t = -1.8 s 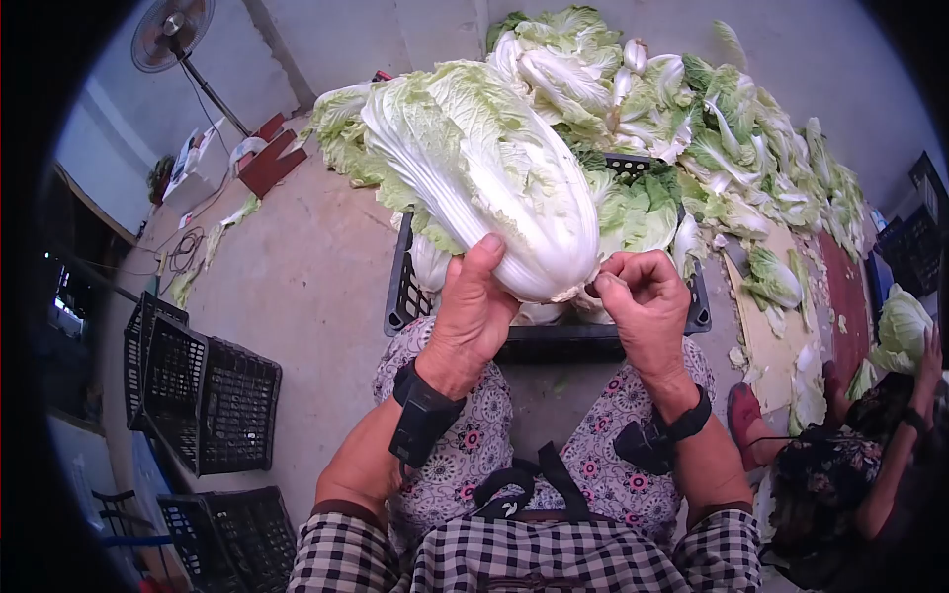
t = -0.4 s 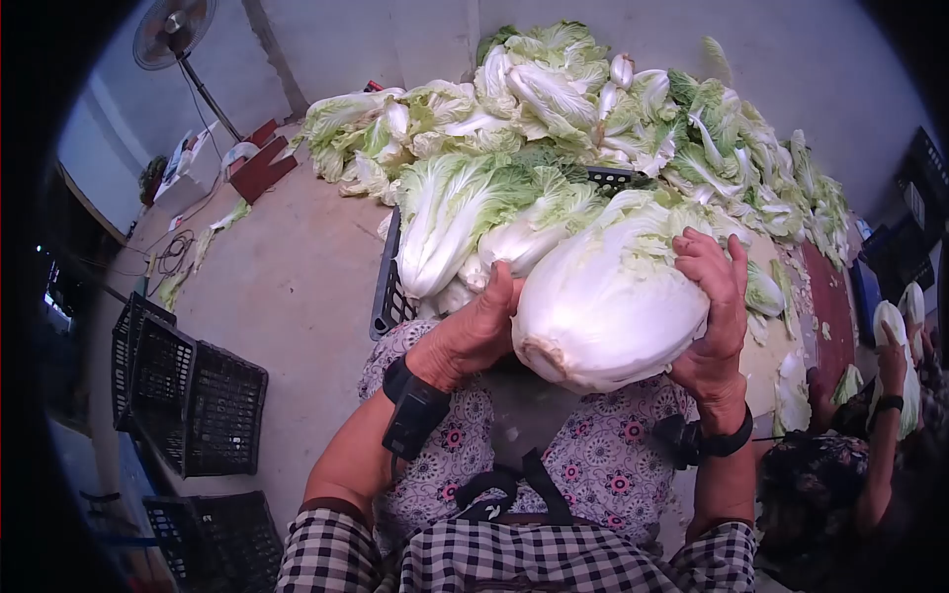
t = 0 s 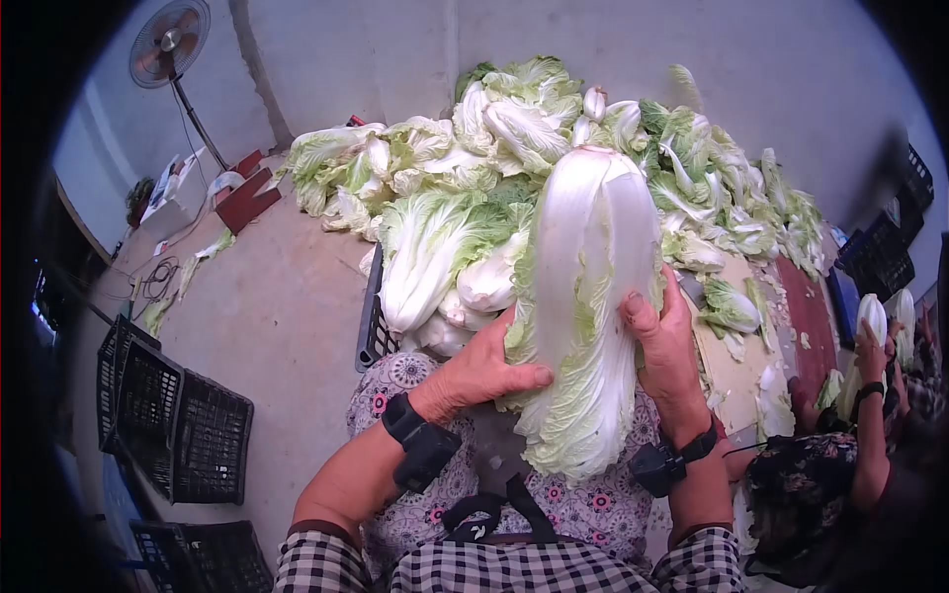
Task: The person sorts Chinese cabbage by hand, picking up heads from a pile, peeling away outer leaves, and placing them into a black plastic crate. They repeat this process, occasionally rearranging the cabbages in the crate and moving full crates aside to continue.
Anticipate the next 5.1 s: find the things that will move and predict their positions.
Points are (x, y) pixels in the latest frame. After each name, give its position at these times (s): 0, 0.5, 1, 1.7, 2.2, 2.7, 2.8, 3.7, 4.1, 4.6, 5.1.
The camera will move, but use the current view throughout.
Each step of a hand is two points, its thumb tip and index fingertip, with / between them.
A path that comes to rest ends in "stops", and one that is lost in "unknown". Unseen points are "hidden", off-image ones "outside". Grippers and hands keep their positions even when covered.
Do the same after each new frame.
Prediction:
pale Chinese cabbage: (589, 304) (564, 304) (647, 294) (702, 333) (728, 362) (733, 358) (731, 358) stops
plump light green Chinese cabbage: (497, 274) (497, 274) (497, 274) (497, 274) (497, 274) (497, 274) (497, 274) (515, 255) (506, 226) (525, 293) (503, 287)
left hand: (560, 382)/(551, 303) (535, 331)/(532, 291) (565, 344)/(549, 302) (572, 348)/(566, 331) (573, 359)/(564, 343) (575, 360)/(564, 343) (576, 360)/(567, 344) (488, 317)/(499, 252) (485, 269)/(493, 224) (494, 357)/(506, 216) (511, 366)/(495, 258)
right hand: (628, 297)/(635, 256) (591, 363)/(573, 318) (659, 335)/(649, 291) (711, 340)/(707, 330) (732, 359)/(738, 359) (725, 371)/(733, 374) (725, 370)/(733, 372) (582, 319)/(575, 287) (572, 313)/(575, 261) (573, 326)/(603, 261) (545, 345)/(573, 300)

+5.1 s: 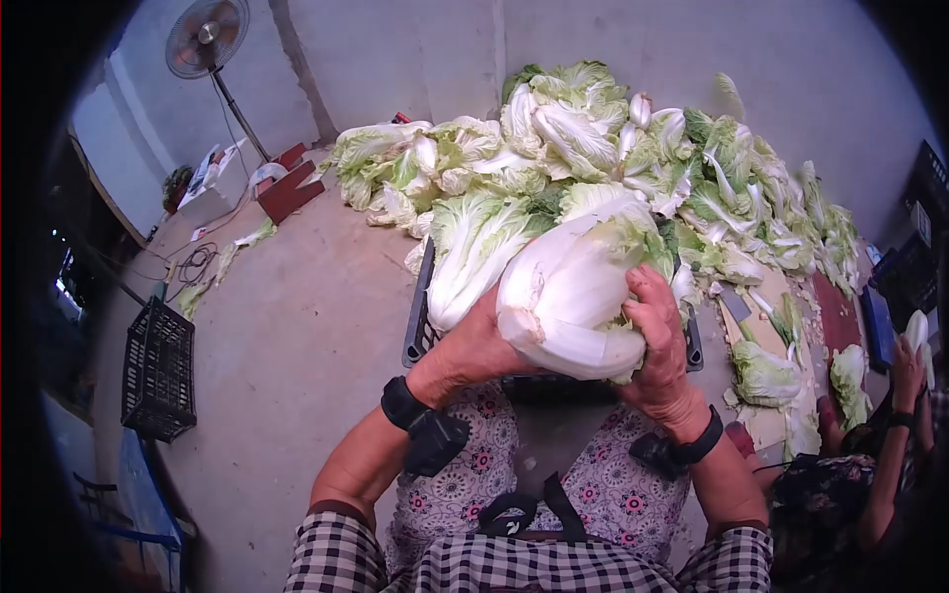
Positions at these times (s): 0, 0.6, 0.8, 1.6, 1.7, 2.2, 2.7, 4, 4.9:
plump light green Chinese cabbage: (581, 289) (617, 292) (626, 306) (617, 324) (621, 333) (629, 339) (601, 283) (776, 354) (762, 333)
left hand: (567, 366)/(555, 261) (564, 348)/(544, 253) (585, 345)/(560, 244) (601, 393)/(593, 285) (612, 398)/(605, 286) (601, 390)/(571, 294) (579, 330)/(529, 261) (610, 374)/(609, 351) (608, 382)/(611, 359)
right hand: (598, 348)/(631, 305) (619, 343)/(655, 286) (677, 310)/(670, 276) (683, 295)/(633, 283) (688, 308)/(633, 287) (690, 318)/(640, 302) (637, 363)/(609, 306) (769, 367)/(776, 361) (770, 335)/(777, 343)

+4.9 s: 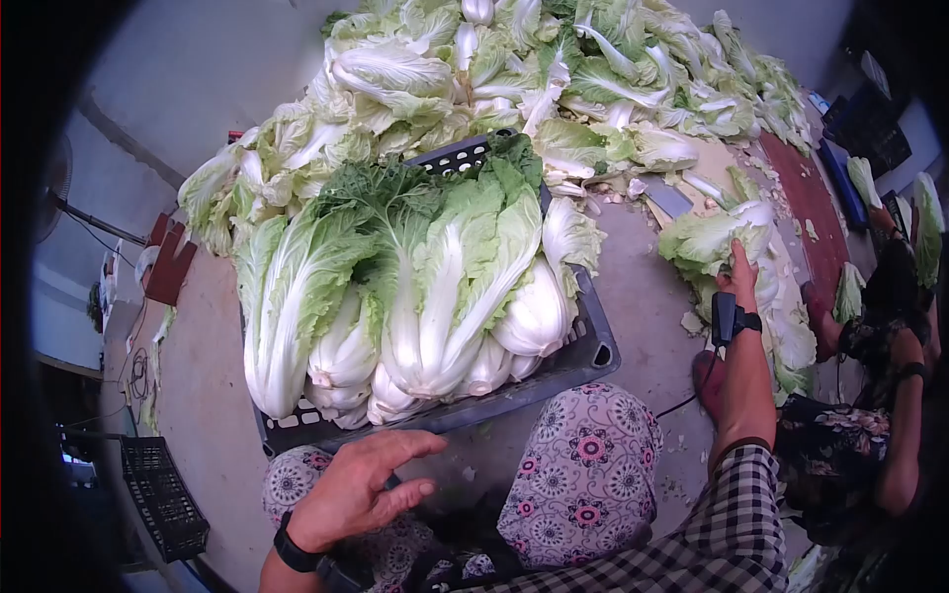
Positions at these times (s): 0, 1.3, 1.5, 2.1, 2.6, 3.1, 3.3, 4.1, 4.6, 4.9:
plump light green Chinese cabbage: (715, 242) (693, 213) stops
long light green Chinese cabbage: (292, 304) (292, 299) (292, 293) (337, 385) (464, 378) (476, 422) (481, 428) (457, 415) (356, 407) (387, 384)
left hand: (435, 491)/(438, 447) (302, 412)/(251, 342) (268, 387)/(235, 324) (201, 456)/(265, 432) (292, 512)/(245, 419) (340, 566)/(361, 497) (344, 552)/(367, 487) (342, 537)/(355, 459) (335, 546)/(305, 467) (429, 545)/(361, 472)
right hand: (728, 244)/(739, 248) (458, 392)/(450, 346) (412, 467)/(395, 412) (363, 498)/(225, 496) (457, 546)/(432, 374) (540, 448)/(465, 398) (539, 434)/(467, 394) (457, 408)/(439, 352) (395, 589)/(420, 372) outside/(400, 409)

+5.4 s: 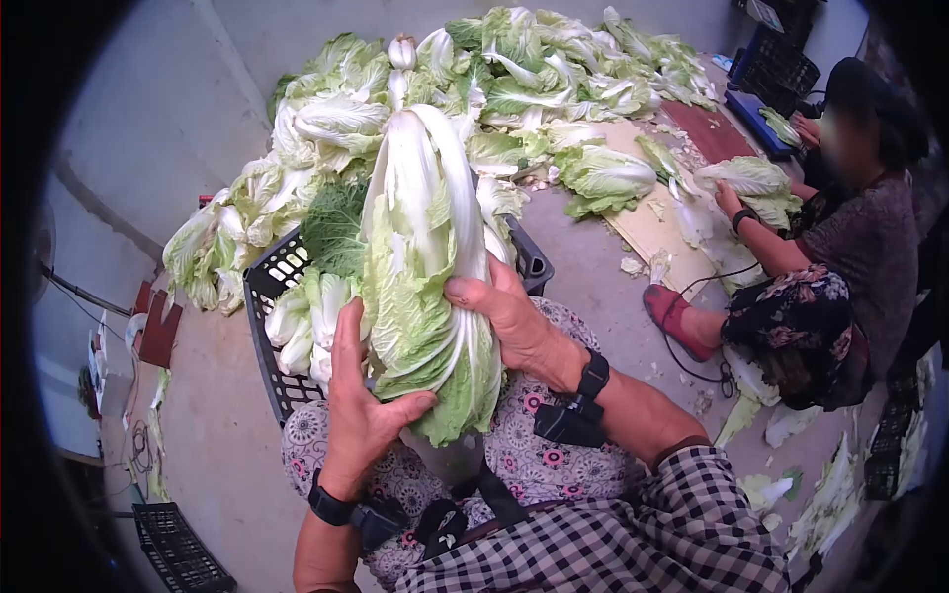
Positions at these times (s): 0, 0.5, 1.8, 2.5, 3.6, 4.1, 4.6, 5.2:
long light green Chinese cabbage: (426, 274) (408, 280) (573, 220) (610, 245) (636, 217) (606, 216) stops
Chinese cabbage with dark green leaves: (406, 252) (406, 252) (406, 252) (406, 252) (406, 252) (406, 252) (399, 235) (411, 172)
left hand: (430, 391)/(356, 306) (413, 393)/(386, 331) (423, 388)/(420, 355) (443, 374)/(438, 348) (458, 374)/(453, 345) (443, 389)/(442, 354) (398, 388)/(395, 349) (370, 354)/(304, 283)
right hand: (449, 285)/(432, 244) (425, 313)/(415, 254) (608, 204)/(574, 196) (634, 223)/(617, 221) (639, 225)/(648, 224) (482, 265)/(447, 214) (425, 317)/(367, 302) (388, 179)/(422, 86)

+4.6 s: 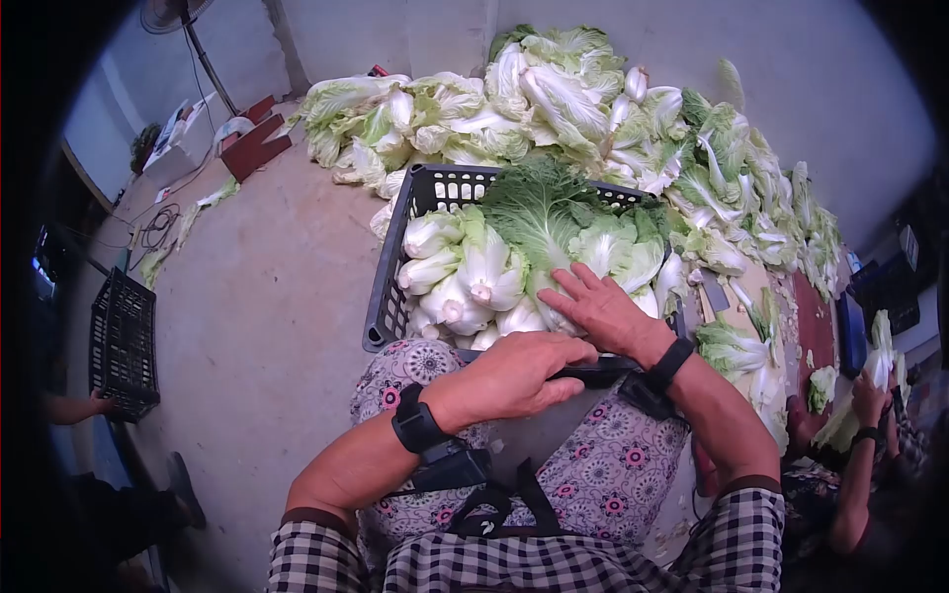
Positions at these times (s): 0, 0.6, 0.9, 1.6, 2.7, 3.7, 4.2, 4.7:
Chinese cabbage with dark green leaves: (578, 245) (657, 218) (564, 248) (537, 281) (568, 297) (640, 301) (673, 332) (631, 326)
left hand: (577, 392)/(590, 358) (577, 351)/(558, 248) (578, 342)/(541, 226) (460, 240)/(488, 212) (466, 230)/(504, 213) (580, 357)/(598, 276) (543, 281)/(531, 237) (563, 344)/(565, 297)
right hand: (581, 335)/(548, 289) (739, 263)/(762, 202) (561, 383)/(634, 276) (678, 307)/(695, 271) (705, 302)/(710, 273) (695, 286)/(677, 260) (740, 293)/(705, 269) (710, 293)/(672, 257)

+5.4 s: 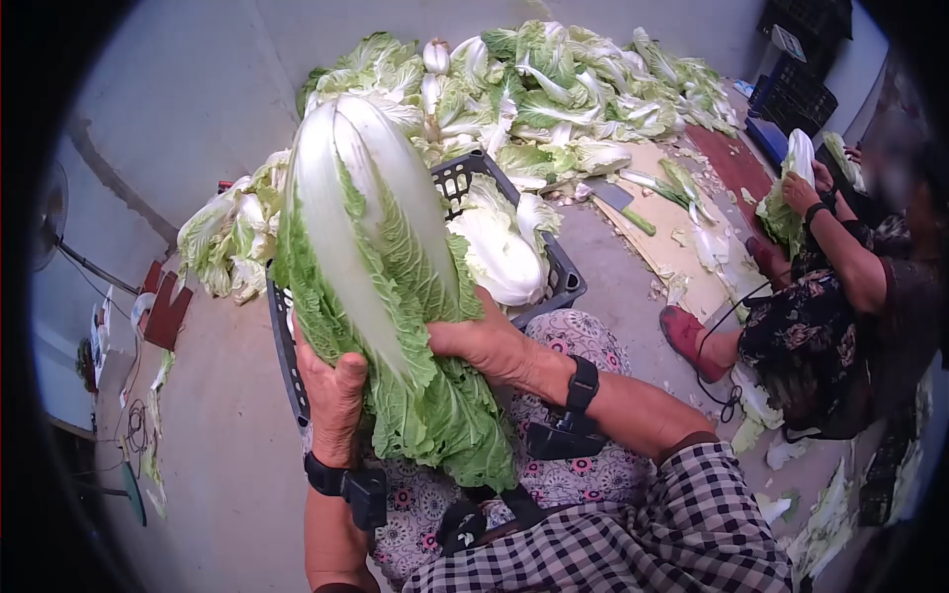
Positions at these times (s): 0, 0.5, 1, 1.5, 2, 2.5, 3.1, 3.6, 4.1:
Chinese cabbage with dark green leaves: (385, 289) (618, 187) (663, 233) (670, 222) (674, 246) (717, 219) stops
small whitish Chinese cabbage: (498, 252) (498, 252) (498, 252) (498, 252) (498, 252) (498, 252) (490, 250) (476, 240) (481, 239)
left hand: (356, 364)/(322, 289) (408, 342)/(385, 293) (426, 332)/(412, 310) (436, 334)/(420, 315) (449, 340)/(438, 319) (441, 358)/(437, 327) (413, 386)/(411, 346) (411, 384)/(408, 342) (420, 386)/(417, 343)
right hand: (417, 340)/(397, 285) (656, 196)/(629, 162) (682, 229)/(675, 227) (682, 220)/(681, 222) (700, 237)/(703, 240) (625, 225)/(626, 207) (532, 302)/(484, 260) (514, 271)/(470, 250) (528, 279)/(475, 254)

